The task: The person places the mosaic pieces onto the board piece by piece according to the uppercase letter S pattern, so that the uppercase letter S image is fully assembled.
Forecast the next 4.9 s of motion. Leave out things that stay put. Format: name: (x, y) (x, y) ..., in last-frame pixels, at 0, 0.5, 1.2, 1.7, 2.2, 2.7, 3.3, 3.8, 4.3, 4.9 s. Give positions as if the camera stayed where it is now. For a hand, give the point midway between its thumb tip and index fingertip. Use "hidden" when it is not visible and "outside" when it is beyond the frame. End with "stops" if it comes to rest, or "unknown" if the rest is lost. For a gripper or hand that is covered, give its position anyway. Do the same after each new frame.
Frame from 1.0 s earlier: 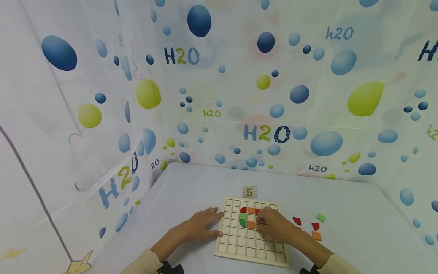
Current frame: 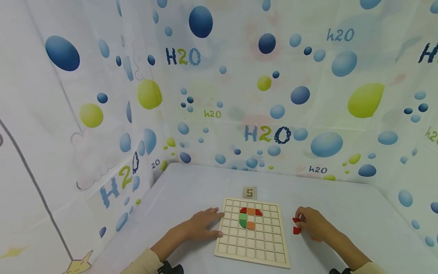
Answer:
red quarter-circle tile: (296, 220) (297, 218) (298, 217) (299, 215) (295, 216) (279, 217) (261, 225) stops
right hand: (290, 222) (290, 218) (291, 217) (292, 217) (288, 217) (272, 219) (253, 227) (252, 230) (253, 230) (282, 212)

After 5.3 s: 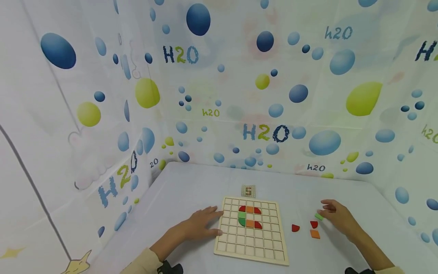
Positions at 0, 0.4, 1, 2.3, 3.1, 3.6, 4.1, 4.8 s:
light green square tile: (319, 216) (319, 215) (320, 215) (268, 230) (258, 233) stops
right hand: (313, 206) (312, 214) (313, 216) (260, 231) (252, 235) (253, 237) (267, 229) (306, 220)

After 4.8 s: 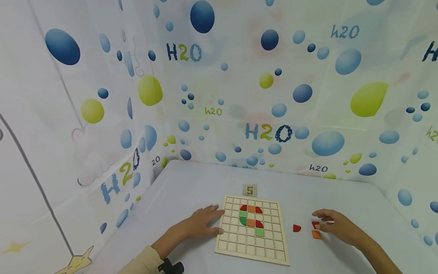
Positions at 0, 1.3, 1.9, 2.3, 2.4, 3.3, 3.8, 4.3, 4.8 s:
red quarter-circle tile: (315, 225) (313, 224) (288, 227) (270, 236) (266, 238) (260, 240) stops
right hand: (307, 220) (306, 226) (281, 229) (262, 239) (259, 241) (253, 244) (253, 245) (255, 244) (288, 226)

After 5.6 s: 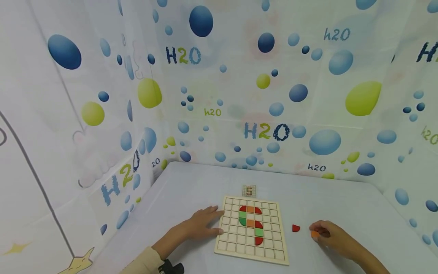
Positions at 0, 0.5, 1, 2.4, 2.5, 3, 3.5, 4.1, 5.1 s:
orange square tile: (315, 234) (312, 233) (288, 230) (250, 240) stops
right hand: (305, 233) (302, 232) (278, 230) (242, 245) (242, 245) (243, 244) (249, 242) (288, 228) (288, 234)

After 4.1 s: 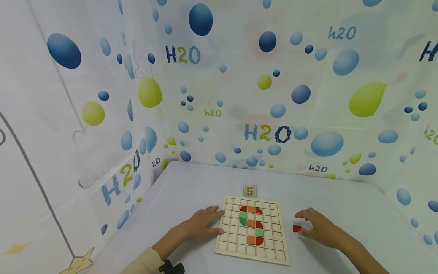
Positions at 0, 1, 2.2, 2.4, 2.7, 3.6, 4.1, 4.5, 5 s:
red quarter-circle tile: (296, 228) (296, 230) (261, 230) (251, 234) (242, 237) stops
right hand: (290, 226) (290, 233) (254, 234) (244, 237) (235, 241) stops

